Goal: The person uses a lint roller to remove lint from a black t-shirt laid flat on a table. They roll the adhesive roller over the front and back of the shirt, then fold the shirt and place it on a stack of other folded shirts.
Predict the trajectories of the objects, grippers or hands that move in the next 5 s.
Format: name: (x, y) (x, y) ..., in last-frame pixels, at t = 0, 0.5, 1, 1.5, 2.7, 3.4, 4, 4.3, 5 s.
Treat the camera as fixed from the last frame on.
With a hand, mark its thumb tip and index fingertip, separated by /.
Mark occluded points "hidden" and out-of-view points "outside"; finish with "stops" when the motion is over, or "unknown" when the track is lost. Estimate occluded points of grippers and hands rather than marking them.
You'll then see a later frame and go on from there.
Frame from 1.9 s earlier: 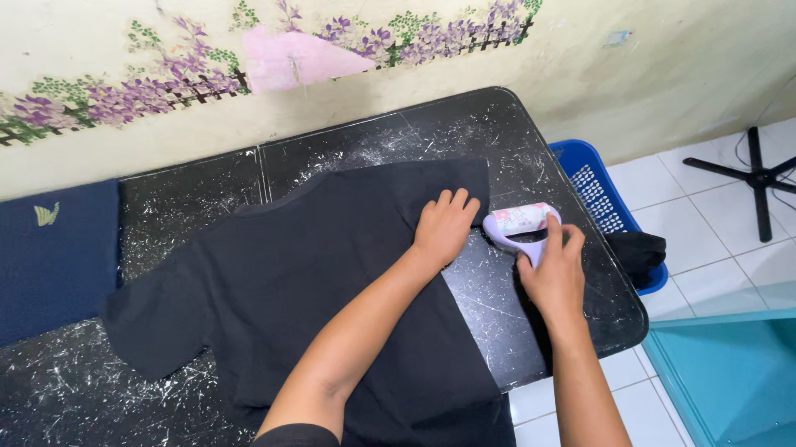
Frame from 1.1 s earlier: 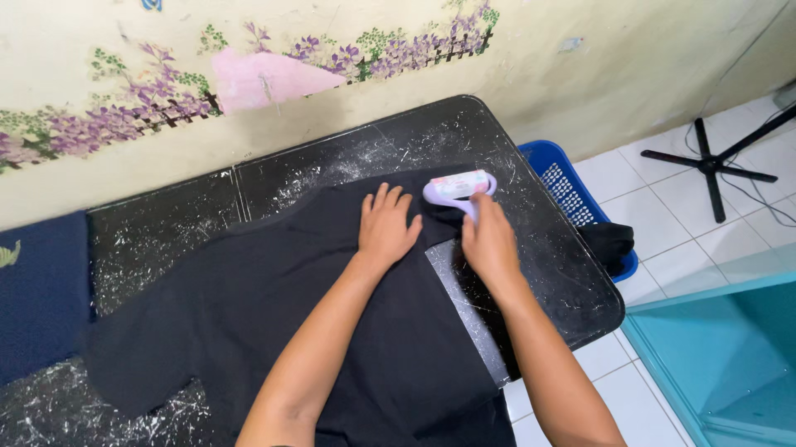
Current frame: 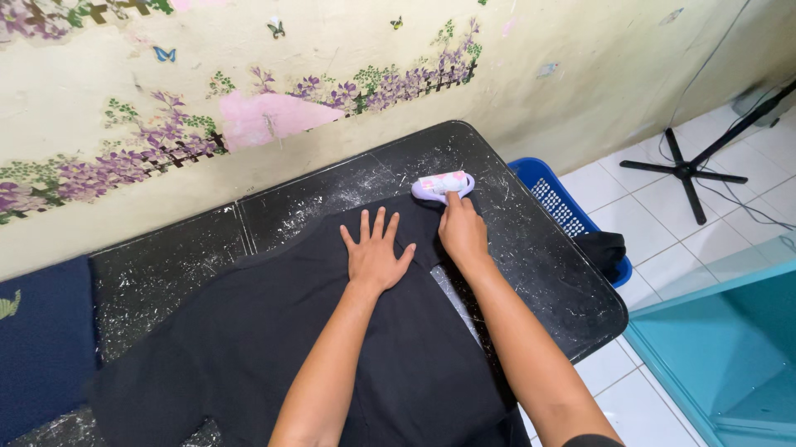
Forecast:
lavender lint roller: (443, 187) (447, 209) (452, 211) (451, 201) (471, 245) (450, 257) (449, 263) (440, 232) (407, 240)
left hand: (412, 246)/(393, 212) (413, 247)/(392, 212) (416, 249)/(393, 213) (415, 249)/(393, 212) (416, 259)/(391, 211) (409, 268)/(387, 213) (408, 265)/(386, 213) (405, 263)/(380, 221) (371, 276)/(335, 243)
right hand: (447, 207)/(449, 193) (452, 233)/(454, 217) (458, 237)/(460, 219) (456, 225)/(456, 208) (482, 273)/(480, 252) (467, 283)/(462, 265) (472, 290)/(463, 270) (450, 257)/(449, 240) (422, 266)/(420, 245)

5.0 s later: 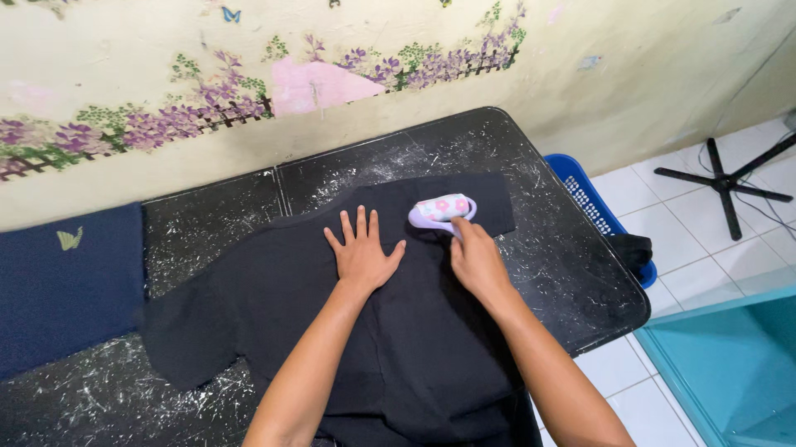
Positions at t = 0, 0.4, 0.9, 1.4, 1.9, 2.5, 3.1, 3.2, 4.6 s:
lavender lint roller: (443, 212) (407, 179) (407, 184) (395, 195) (382, 201) (376, 211) (376, 220) (381, 228) (397, 247)
right hand: (455, 238)/(454, 219) (412, 201)/(411, 183) (410, 207)/(411, 189) (398, 218)/(399, 200) (388, 224)/(389, 207) (387, 232)/(383, 216) (392, 243)/(385, 226) (397, 250)/(390, 233) (411, 276)/(406, 254)

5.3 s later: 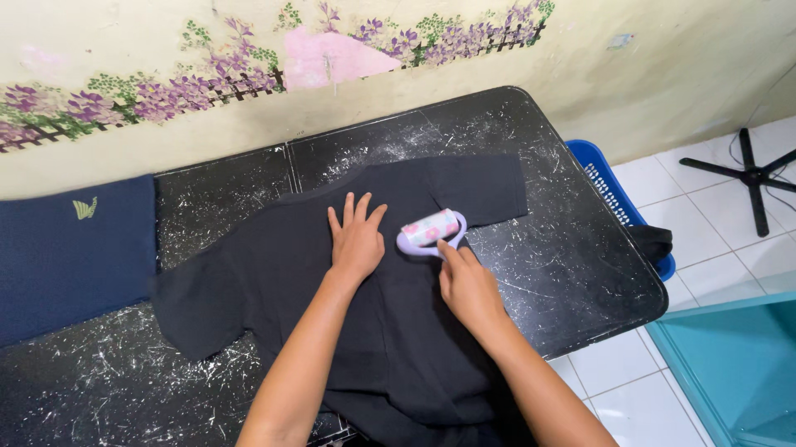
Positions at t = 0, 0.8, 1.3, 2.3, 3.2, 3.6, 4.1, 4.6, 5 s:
lavender lint roller: (432, 233) (449, 196) (467, 227) (486, 190) (501, 156) (521, 194) (557, 187) (489, 169) (473, 152)
left hand: (375, 235)/(382, 206) (402, 233)/(389, 202) (417, 228)/(403, 197) (438, 229)/(437, 192) (449, 237)/(455, 203) (452, 236)/(456, 202) (525, 233)/(516, 196) (485, 238)/(479, 197) (354, 240)/(340, 210)
right hand: (443, 266)/(440, 242) (457, 222)/(455, 204) (479, 257)/(476, 236) (495, 219)/(493, 200) (502, 180)/(504, 164) (522, 222)/(525, 203) (565, 210)/(569, 192) (501, 189)/(499, 173) (474, 173)/(474, 156)

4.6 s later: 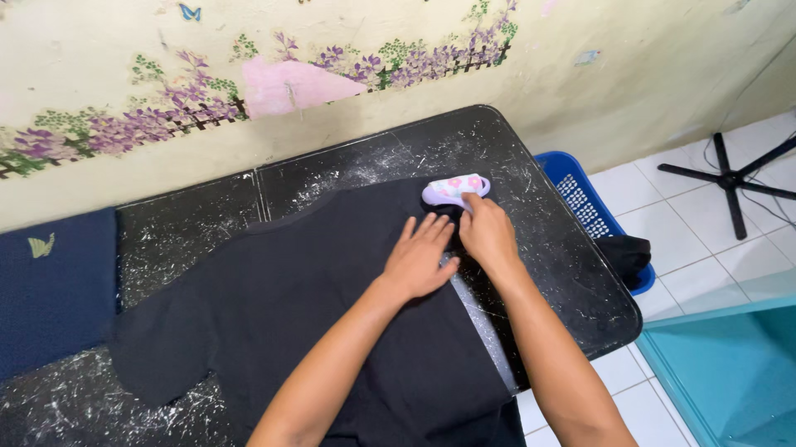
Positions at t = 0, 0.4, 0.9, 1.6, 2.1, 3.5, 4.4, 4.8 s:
lavender lint roller: (455, 191) (438, 175) (267, 242) (222, 245) (205, 266) (420, 167) (292, 222) (166, 310)
black t-shirt: (336, 317) (336, 317) (336, 317) (336, 317) (333, 303) (336, 310) (349, 299) (349, 299)
left hand: (454, 260)/(447, 219) (321, 267)/(307, 237) (234, 290)/(205, 263) (213, 301)/(178, 272) (125, 328)/(103, 323) (377, 286)/(337, 244) (176, 317)/(140, 304) (146, 340)/(111, 323)
right hand: (467, 210)/(465, 194) (440, 195)/(439, 179) (285, 262)/(277, 247) (238, 266)/(234, 251) (222, 286)/(216, 270) (427, 196)/(435, 164) (313, 250)/(304, 224) (184, 334)/(176, 310)

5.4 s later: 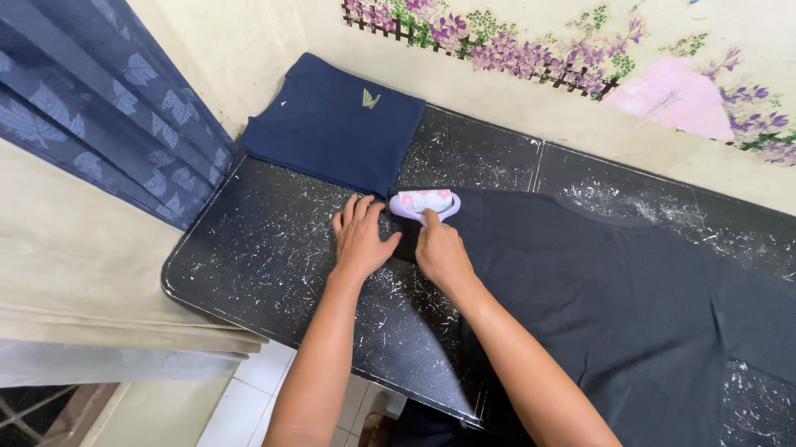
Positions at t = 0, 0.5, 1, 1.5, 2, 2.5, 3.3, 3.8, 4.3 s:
lavender lint roller: (424, 205) (420, 206) (428, 232) (424, 253) (426, 262) (464, 259) (469, 251) (475, 192) (521, 263)
left hand: (397, 237)/(380, 205) (395, 239)/(380, 208) (380, 231)/(378, 203) (389, 222)/(390, 207) (405, 240)/(387, 207) (399, 235)/(397, 208) (422, 245)/(429, 215) (434, 246)/(425, 213) (434, 247)/(427, 213)
right hand: (425, 229)/(427, 213) (422, 230)/(423, 213) (431, 258)/(430, 241) (426, 280)/(426, 262) (428, 287)/(426, 269) (464, 286)/(464, 270) (468, 277)/(470, 269) (472, 215)/(477, 202) (526, 294)/(527, 275)

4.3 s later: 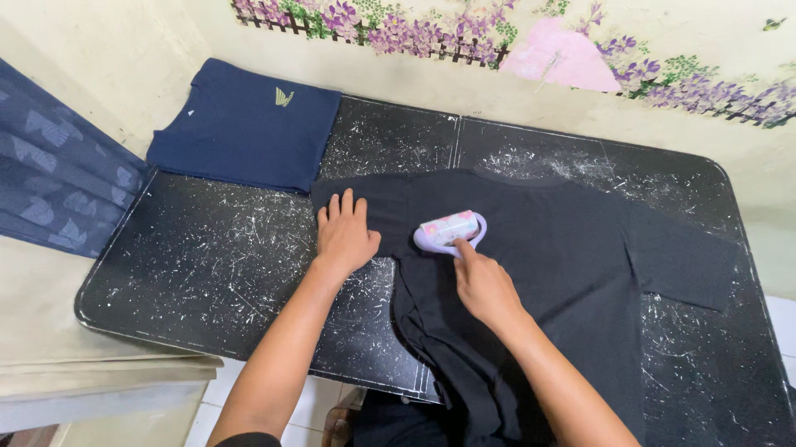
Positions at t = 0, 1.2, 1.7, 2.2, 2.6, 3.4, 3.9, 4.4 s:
lavender lint roller: (450, 233) (455, 248) (465, 288) (500, 232) (527, 270) (596, 270) (600, 291) (612, 289)
left hand: (370, 233)/(358, 200) (402, 210)/(398, 182) (402, 215)/(407, 186) (440, 232)/(443, 203) (443, 235)/(453, 205) (523, 273)/(530, 236) stops
right hand: (459, 262)/(458, 244) (459, 276)/(457, 258) (474, 317)/(471, 296) (500, 258)/(501, 241) (528, 300)/(529, 281) (589, 295)/(591, 275) (593, 319)/(598, 301) (604, 319)/(607, 300)

